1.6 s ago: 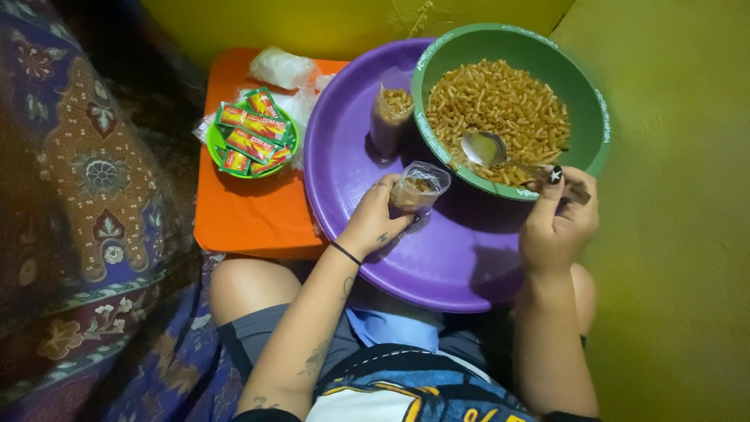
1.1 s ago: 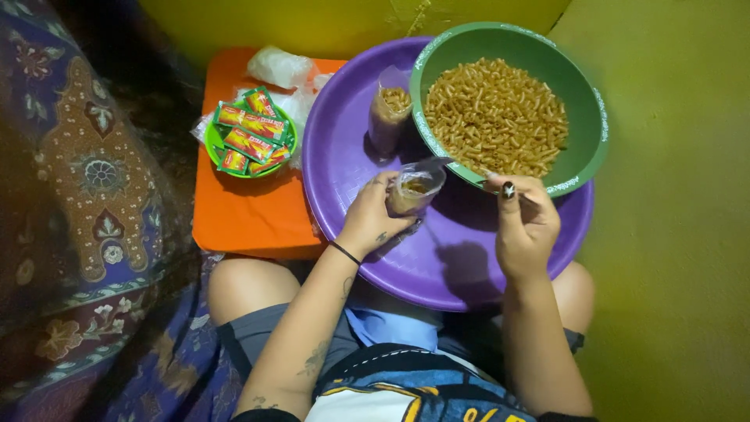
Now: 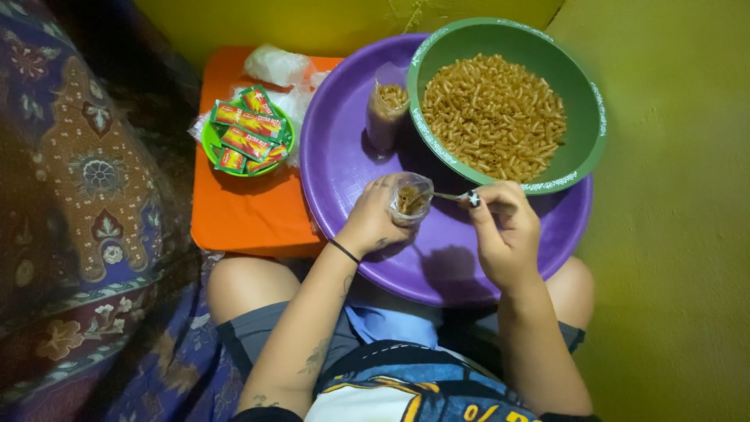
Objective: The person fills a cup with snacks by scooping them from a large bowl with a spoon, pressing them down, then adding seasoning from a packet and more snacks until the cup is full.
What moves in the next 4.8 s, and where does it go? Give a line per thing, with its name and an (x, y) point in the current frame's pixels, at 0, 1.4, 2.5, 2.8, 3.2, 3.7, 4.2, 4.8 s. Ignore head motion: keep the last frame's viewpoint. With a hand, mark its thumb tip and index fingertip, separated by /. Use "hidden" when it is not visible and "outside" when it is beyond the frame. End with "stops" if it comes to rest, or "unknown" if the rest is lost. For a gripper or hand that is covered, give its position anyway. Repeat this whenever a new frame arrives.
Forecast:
metal spoon: (449, 197) (450, 195) (500, 163) (574, 141) (526, 135) (501, 102) (575, 115) (523, 127)
left hand: (411, 232)/(408, 179) (421, 222)/(404, 183) (425, 234)/(397, 158) stops
right hand: (473, 198)/(466, 205) (470, 198)/(467, 203) (523, 164)/(516, 169) (585, 164)/(587, 136) (543, 152)/(532, 136) (509, 112)/(503, 94) (605, 124)/(606, 113) (546, 135)/(533, 128)

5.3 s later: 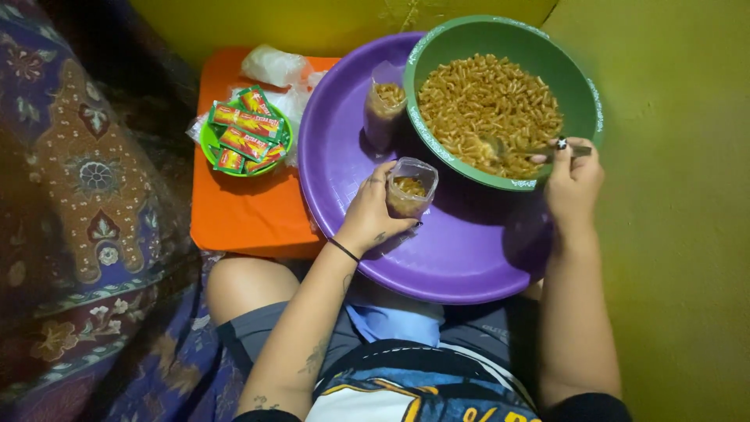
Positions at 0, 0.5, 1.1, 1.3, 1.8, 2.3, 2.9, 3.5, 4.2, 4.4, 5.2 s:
metal spoon: (530, 150) (532, 147) (486, 149) (463, 170) (441, 191) (485, 166) (494, 158) (506, 160) (468, 170) (469, 167) (436, 195)
left hand: (416, 226)/(396, 162) (415, 226)/(398, 167) (419, 222)/(401, 172) (418, 227)/(400, 172) (418, 226)/(401, 177) (416, 222)/(402, 183) (418, 223)/(404, 184) (419, 220)/(411, 180) (416, 216)/(400, 172) (416, 215)/(398, 172) (411, 223)/(399, 181)
right hand: (565, 145)/(558, 143) (573, 137)/(564, 141) (535, 152)/(519, 150) (488, 174)/(488, 179) (455, 193)/(459, 198) (520, 169)/(506, 171) (515, 158)/(500, 158) (546, 152)/(533, 158) (511, 166)/(498, 172) (514, 171)/(496, 166) (450, 204)/(454, 210)

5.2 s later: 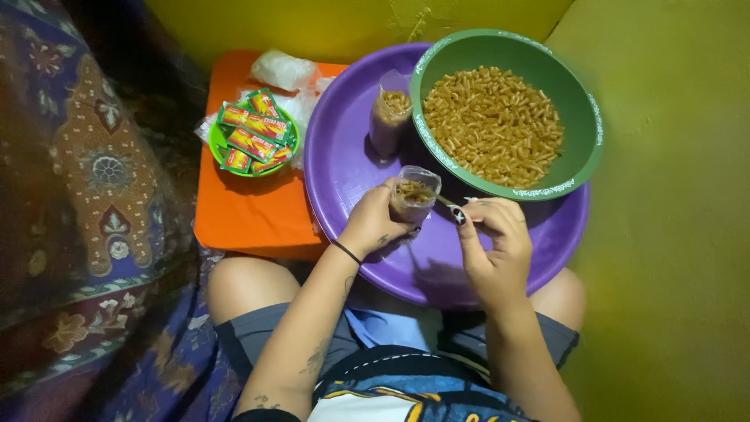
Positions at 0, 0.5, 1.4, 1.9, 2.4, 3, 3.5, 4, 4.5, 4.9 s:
metal spoon: (445, 203) (448, 198) (442, 204) (443, 204) (478, 188) (490, 173) (508, 169) (484, 172) (503, 180) (525, 171)
clear plastic-lined cup of snacks: (414, 196) (412, 194) (412, 196) (413, 195) (413, 198) (412, 197) (413, 196) (415, 197) (413, 193) (363, 171)
left hand: (416, 229)/(405, 188) (420, 225)/(405, 188) (414, 228)/(402, 194) (415, 233)/(403, 191) (416, 231)/(402, 186) (419, 228)/(403, 181) (421, 230)/(401, 179) (424, 226)/(404, 178) (417, 224)/(403, 187) (378, 191)/(352, 168)
right hand: (459, 212)/(462, 218) (463, 210)/(468, 216) (459, 212)/(461, 216) (459, 215)/(461, 218) (508, 198)/(494, 198) (510, 178)/(501, 175) (553, 154)/(532, 170) (533, 165)/(514, 176) (547, 189)/(532, 189) (535, 197)/(567, 175)

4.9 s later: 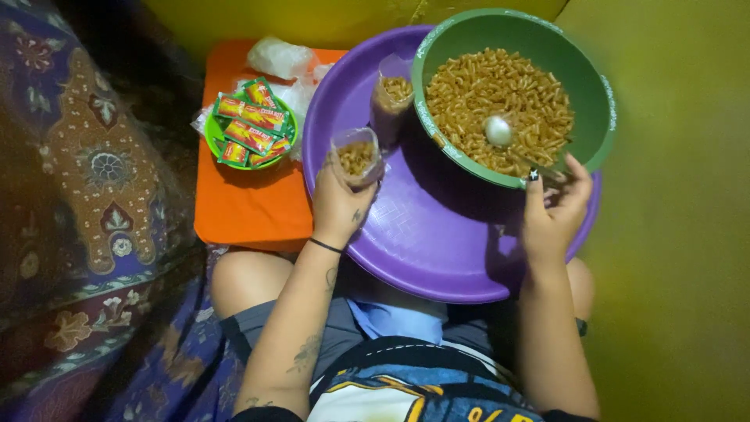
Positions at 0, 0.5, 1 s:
clear plastic-lined cup of snacks: (356, 159) (373, 170) (403, 186)
left hand: (373, 180)/(345, 157) (377, 200)/(358, 167) (412, 208)/(396, 173)
right hand: (535, 182)/(568, 158) (489, 248)/(496, 236) (454, 272)/(453, 259)

